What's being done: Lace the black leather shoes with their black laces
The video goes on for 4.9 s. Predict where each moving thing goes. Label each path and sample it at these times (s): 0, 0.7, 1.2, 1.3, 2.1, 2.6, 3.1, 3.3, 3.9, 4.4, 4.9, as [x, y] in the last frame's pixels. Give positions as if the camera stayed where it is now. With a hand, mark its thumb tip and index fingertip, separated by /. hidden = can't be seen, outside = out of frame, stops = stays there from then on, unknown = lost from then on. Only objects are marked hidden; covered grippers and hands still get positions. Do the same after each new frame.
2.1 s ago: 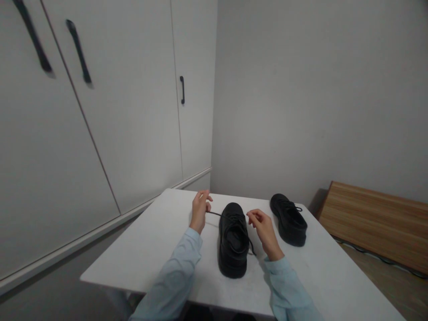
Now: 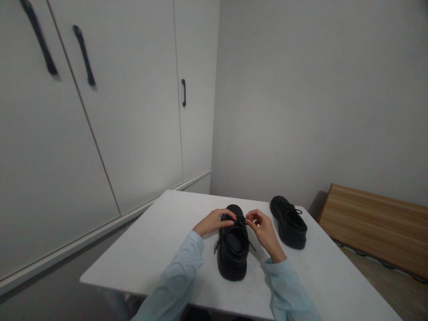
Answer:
left hand: [235, 223]/[237, 220] [234, 224]/[237, 220] [234, 224]/[236, 220] [234, 224]/[237, 220] [233, 219]/[233, 218] [233, 223]/[231, 223] [234, 218]/[232, 219] [235, 216]/[232, 218] [233, 222]/[229, 212] [230, 211]/[225, 208] [230, 210]/[226, 208]
right hand: [245, 219]/[247, 218] [250, 220]/[249, 220] [258, 215]/[257, 215] [259, 215]/[258, 214] [252, 224]/[246, 209] [239, 237]/[238, 214] stops

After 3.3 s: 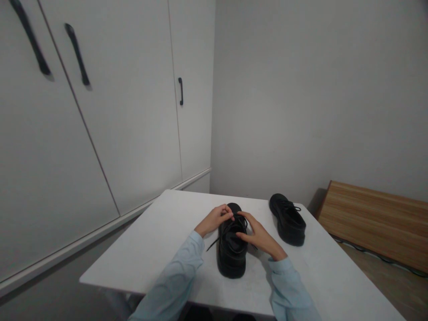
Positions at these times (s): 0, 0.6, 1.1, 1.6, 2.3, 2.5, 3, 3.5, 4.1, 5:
left hand: [234, 214]/[231, 217] [232, 220]/[228, 210] [229, 209]/[224, 207] [229, 208]/[225, 207] [230, 221]/[227, 216] [228, 214]/[225, 210] [222, 202]/[221, 203] [230, 213]/[232, 212] [231, 217]/[235, 213] [232, 218]/[236, 214]
right hand: [238, 234]/[237, 213] [239, 234]/[237, 213] [239, 234]/[237, 213] [239, 234]/[237, 213] [239, 234]/[237, 213] [240, 234]/[238, 214] [239, 232]/[238, 213] [247, 217]/[242, 217] [246, 217]/[245, 223] [243, 216]/[244, 219]

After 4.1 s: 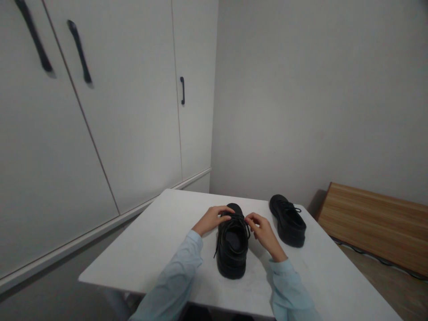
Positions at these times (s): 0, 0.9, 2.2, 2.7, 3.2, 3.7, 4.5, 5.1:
left hand: [232, 218]/[236, 213] [233, 218]/[236, 215] [236, 230]/[238, 216] [235, 229]/[237, 216] [235, 229]/[237, 217] [235, 229]/[237, 216] [232, 232]/[236, 215] [233, 232]/[237, 215]
right hand: [246, 218]/[245, 223] [244, 217]/[244, 220] [245, 216]/[247, 213] [245, 217]/[247, 215] [245, 222]/[244, 218] [248, 221]/[245, 216] [253, 219]/[254, 220] [256, 212]/[256, 216]

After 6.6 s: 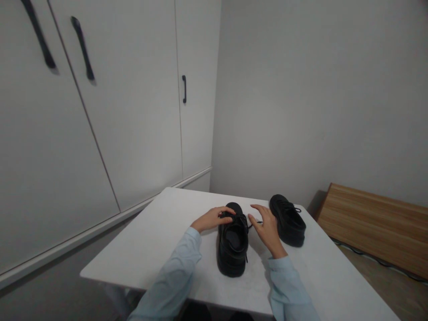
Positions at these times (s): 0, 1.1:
left hand: [233, 220]/[236, 215] [230, 212]/[229, 214]
right hand: [250, 215]/[250, 207] [239, 230]/[239, 212]

